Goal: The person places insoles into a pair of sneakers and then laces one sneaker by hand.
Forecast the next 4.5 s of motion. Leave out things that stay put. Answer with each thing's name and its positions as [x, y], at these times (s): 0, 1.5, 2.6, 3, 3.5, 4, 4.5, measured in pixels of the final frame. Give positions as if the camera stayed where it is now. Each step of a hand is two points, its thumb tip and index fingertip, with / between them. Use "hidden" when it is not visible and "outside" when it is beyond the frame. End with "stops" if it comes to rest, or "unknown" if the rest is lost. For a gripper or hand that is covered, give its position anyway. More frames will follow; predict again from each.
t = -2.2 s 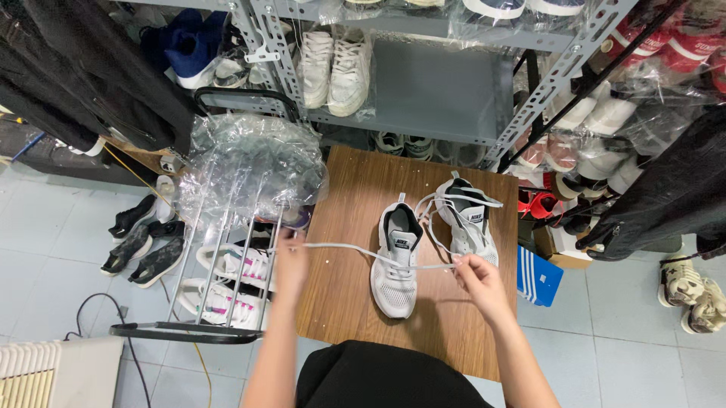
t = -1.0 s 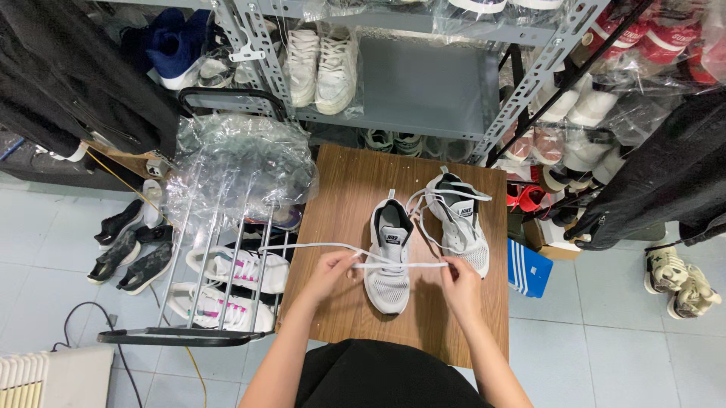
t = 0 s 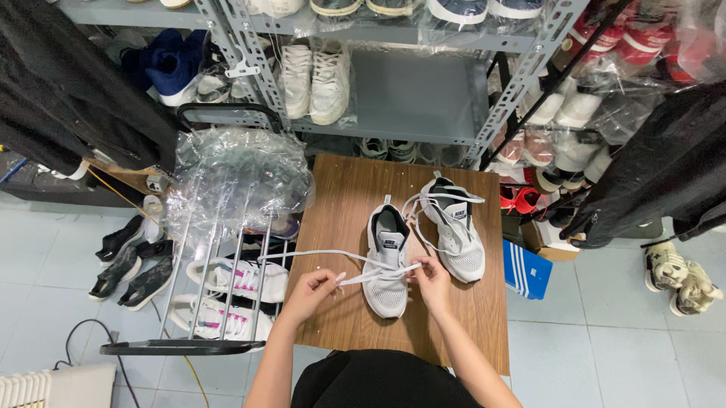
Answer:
light grey shoelace: [379, 271] [387, 269] [336, 247] [336, 243] [385, 268] [380, 263] [369, 261]
left hand: [337, 280]/[341, 286] [400, 266]/[399, 258] [202, 224]/[200, 232] [223, 223]/[219, 226] [366, 287]/[361, 269] [312, 242]/[313, 233] [290, 226]/[290, 211]
right hand: [416, 264]/[415, 260] [407, 260]/[412, 254] [410, 267]/[409, 255] [396, 253]/[400, 250] [445, 280]/[429, 286] [481, 274]/[472, 272] [379, 302]/[406, 275]

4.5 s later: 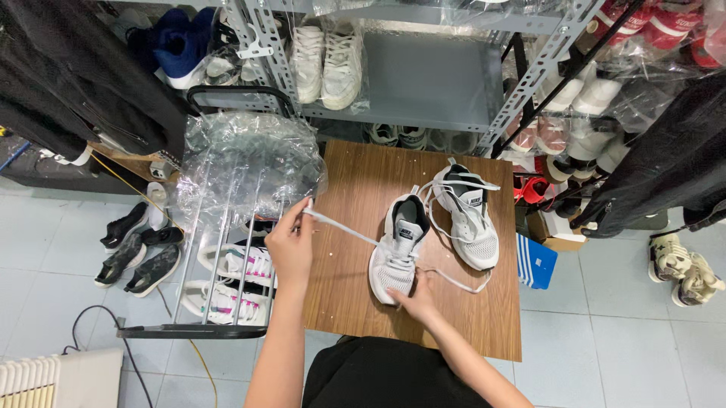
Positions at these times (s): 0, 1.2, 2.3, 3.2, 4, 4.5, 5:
light grey shoelace: [386, 248] [392, 268] [394, 264] [394, 266] [430, 243] [446, 250] [448, 279]
left hand: [306, 213]/[306, 197] [381, 254]/[379, 250] [382, 250]/[381, 247] [388, 259]/[392, 241] [390, 264]/[387, 247] [392, 260]/[391, 247] [429, 262]/[420, 254]
right hand: [388, 290]/[416, 264] [384, 324]/[379, 313] [402, 255]/[399, 246] [400, 254]/[397, 252] [575, 219]/[568, 222] [625, 256]/[614, 256] [562, 300]/[556, 311]

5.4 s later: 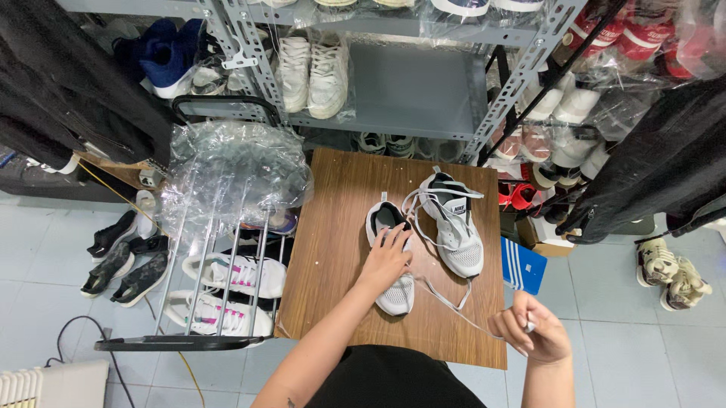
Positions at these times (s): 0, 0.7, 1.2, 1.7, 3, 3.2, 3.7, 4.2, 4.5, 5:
light grey shoelace: [433, 291] [400, 258] [421, 254] [407, 253] [391, 272] [391, 272] [388, 267] [399, 260] [394, 260] [363, 244]
left hand: [411, 272]/[407, 259] [237, 239]/[245, 231] [427, 265]/[427, 255] [396, 250]/[400, 259] [373, 286]/[372, 291] [366, 286]/[362, 293] [375, 263]/[378, 256] [400, 258]/[399, 255] [389, 254]/[387, 254] [265, 210]/[263, 212]
right hand: [537, 314]/[530, 323] [596, 251]/[585, 256] [565, 220]/[551, 232] [481, 247]/[481, 239] [418, 258]/[420, 251] [418, 255]/[418, 252] [414, 256]/[416, 249] [405, 250]/[408, 239] [409, 256]/[404, 246] [399, 260]/[404, 250]

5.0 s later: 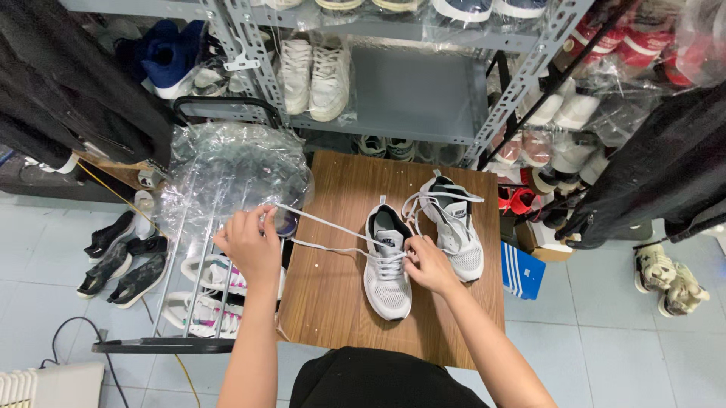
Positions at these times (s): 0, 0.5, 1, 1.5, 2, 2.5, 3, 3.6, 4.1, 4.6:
light grey shoelace: [369, 244] [388, 260] [389, 267] [389, 267] [373, 253] [378, 259] [382, 269] [382, 270] [385, 272] [390, 273]
left hand: [273, 210]/[270, 212] [361, 259]/[351, 236] [402, 296]/[366, 252] [388, 290]/[369, 252] [340, 241]/[341, 230] [342, 240]/[345, 229] [352, 245]/[356, 234] [376, 251]/[378, 246] [378, 254]/[379, 249] [380, 268]/[390, 247]
right hand: [404, 261]/[409, 250] [473, 257]/[465, 257] [400, 250]/[392, 230] [392, 238]/[397, 239] [388, 260]/[387, 243] [406, 274]/[400, 273] [411, 299]/[403, 294] [390, 286]/[391, 274] [390, 259]/[390, 251] [392, 258]/[395, 254]

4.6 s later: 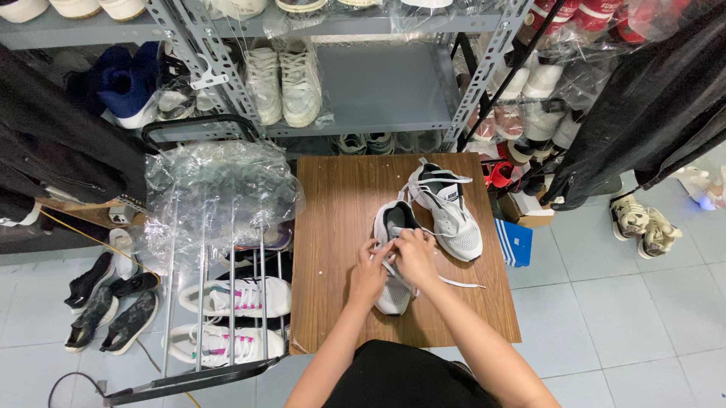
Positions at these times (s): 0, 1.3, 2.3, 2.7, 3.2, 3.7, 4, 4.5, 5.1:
light grey Nike sneaker: [395, 255] [408, 260] [412, 258] stops
light grey shoelace: [392, 270] [442, 268] [455, 278] [451, 276] [442, 269] [424, 251] [430, 251] [433, 252] [418, 262]
left hand: [382, 266]/[388, 245] [405, 240]/[399, 225] [437, 253]/[425, 248] [426, 262]/[414, 251] [416, 253]/[412, 246] [299, 233]/[290, 235] [410, 245]/[408, 239] [421, 247]/[423, 256] [416, 275]/[412, 279]
right hand: [392, 255]/[394, 250] [537, 285]/[527, 289] [533, 304]/[524, 310] [534, 295]/[524, 302] [528, 296]/[522, 300] [525, 259]/[535, 249] [518, 234]/[515, 220] [501, 234]/[505, 227] [439, 246]/[441, 243]

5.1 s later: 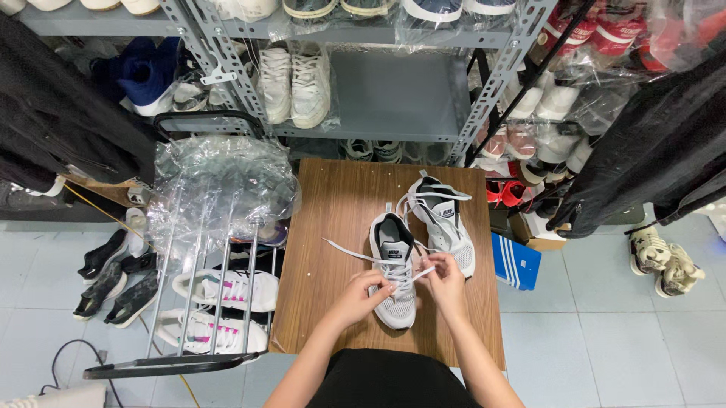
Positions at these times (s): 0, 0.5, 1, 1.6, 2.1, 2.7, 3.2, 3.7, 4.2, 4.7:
light grey shoelace: [399, 275] [398, 279] [402, 281] [404, 282] [376, 255] [390, 264] [384, 264] [375, 264] [380, 278] [384, 278]
left hand: [393, 288]/[390, 292] [385, 266]/[384, 263] [402, 261]/[405, 253] [404, 257]/[403, 255] [311, 230]/[312, 229] [365, 270]/[362, 246] [333, 254]/[329, 246] [333, 257]/[331, 246] [368, 265]/[369, 256] [370, 262]/[368, 253]
right hand: [425, 262]/[428, 259] [416, 262]/[420, 260] [417, 261]/[421, 252] [415, 258]/[410, 249] [416, 263]/[414, 252] [433, 277]/[431, 290] [414, 298]/[418, 286] [392, 275]/[395, 272] [383, 314]/[380, 306] [379, 320]/[378, 309]

